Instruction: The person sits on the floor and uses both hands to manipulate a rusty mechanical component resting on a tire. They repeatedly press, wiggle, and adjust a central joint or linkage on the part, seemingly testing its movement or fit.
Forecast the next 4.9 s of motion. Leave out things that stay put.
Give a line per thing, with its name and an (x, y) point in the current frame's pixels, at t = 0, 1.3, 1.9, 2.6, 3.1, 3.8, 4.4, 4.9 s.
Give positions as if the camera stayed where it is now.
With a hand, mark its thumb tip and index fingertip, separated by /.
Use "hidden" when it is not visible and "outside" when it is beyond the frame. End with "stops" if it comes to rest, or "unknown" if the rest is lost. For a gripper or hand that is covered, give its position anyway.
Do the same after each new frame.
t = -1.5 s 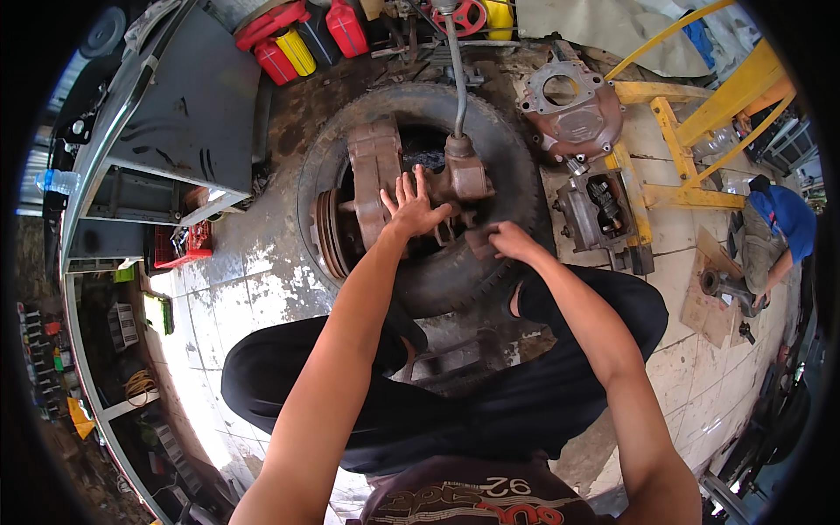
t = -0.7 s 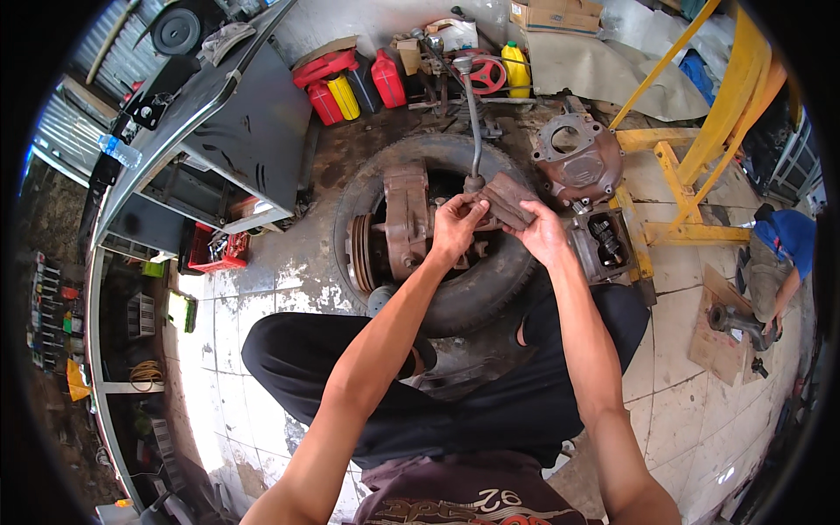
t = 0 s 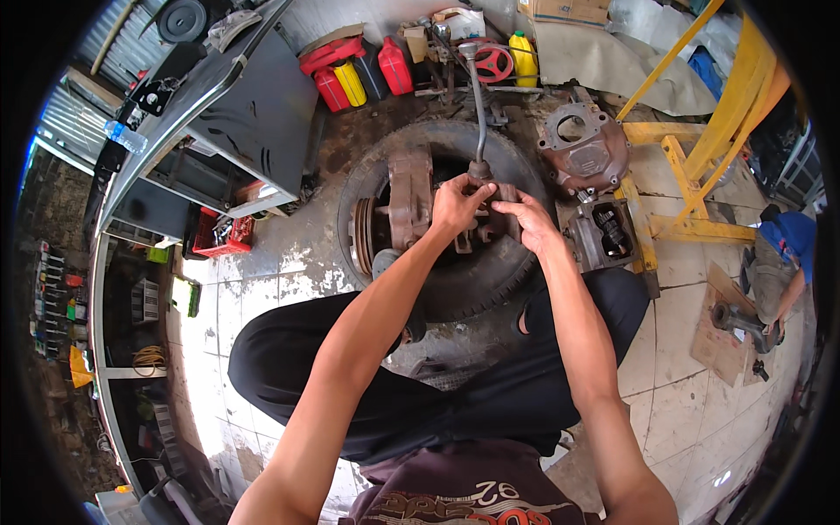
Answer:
folded brown sandpaper: (504, 205) (489, 224) (481, 226) (481, 230) (486, 222) (489, 222) (482, 214) (480, 223)
right hand: (493, 202)/(489, 192) (486, 237)/(491, 212) (484, 247)/(484, 213) (483, 249)/(484, 216) (488, 244)/(489, 210) stops

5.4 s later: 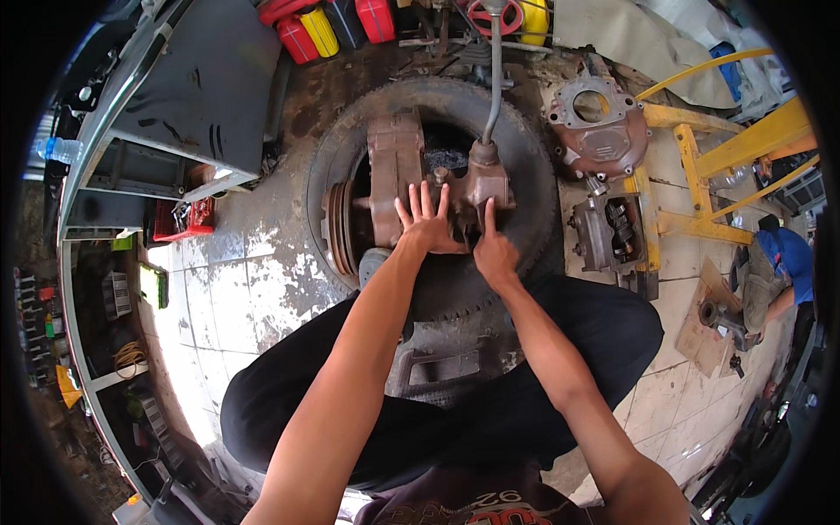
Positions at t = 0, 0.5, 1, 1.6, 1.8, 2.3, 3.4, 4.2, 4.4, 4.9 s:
folded brown sandpaper: (486, 211) (488, 196) (483, 202) (486, 204) (491, 194) (490, 193) (475, 209) (498, 200) (500, 199) (489, 202)

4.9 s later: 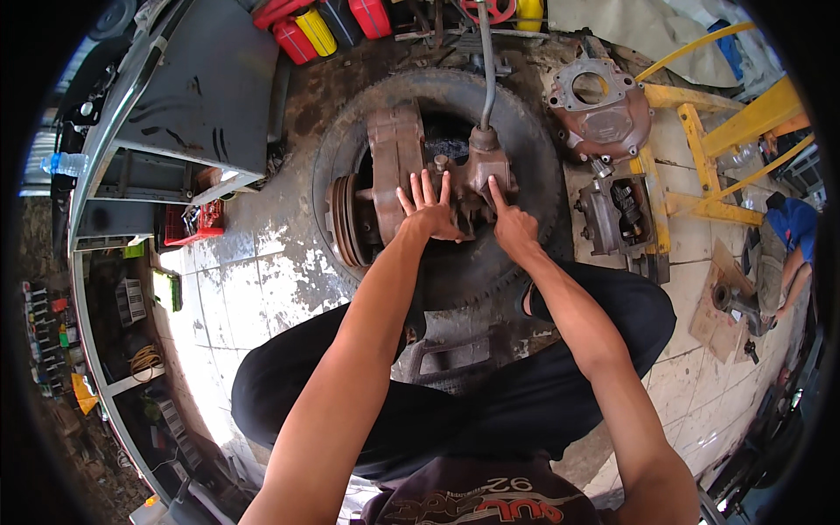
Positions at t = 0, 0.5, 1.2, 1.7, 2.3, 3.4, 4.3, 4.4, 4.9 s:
folded brown sandpaper: (491, 190) (494, 191) (504, 187) (505, 187) (493, 190) (493, 169) (496, 174) (499, 177) (501, 188)

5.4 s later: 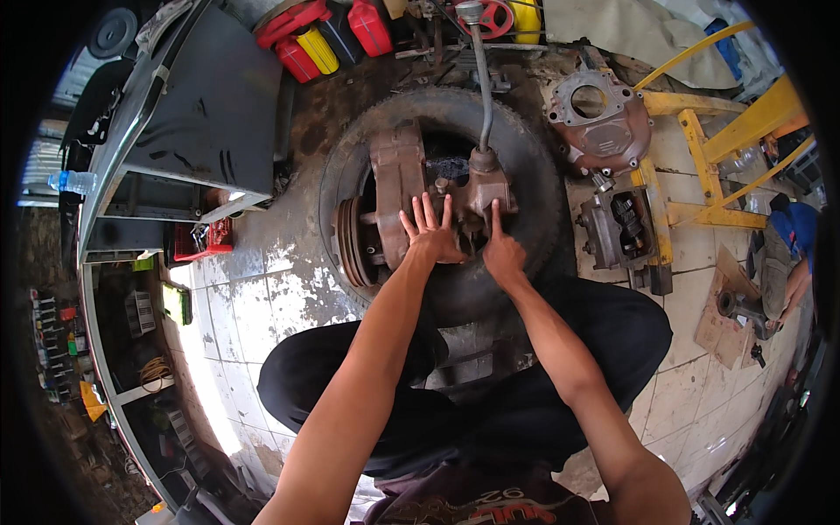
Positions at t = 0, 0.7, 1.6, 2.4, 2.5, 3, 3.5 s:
folded brown sandpaper: (492, 213) (499, 218) (508, 216) (502, 211) (500, 220) (504, 198) (504, 202)
right hand: (494, 242)/(500, 197) (503, 246)/(505, 203) (508, 229)/(509, 209) (503, 237)/(505, 207) (505, 236)/(505, 208) (505, 215)/(506, 193) (504, 214)/(508, 190)

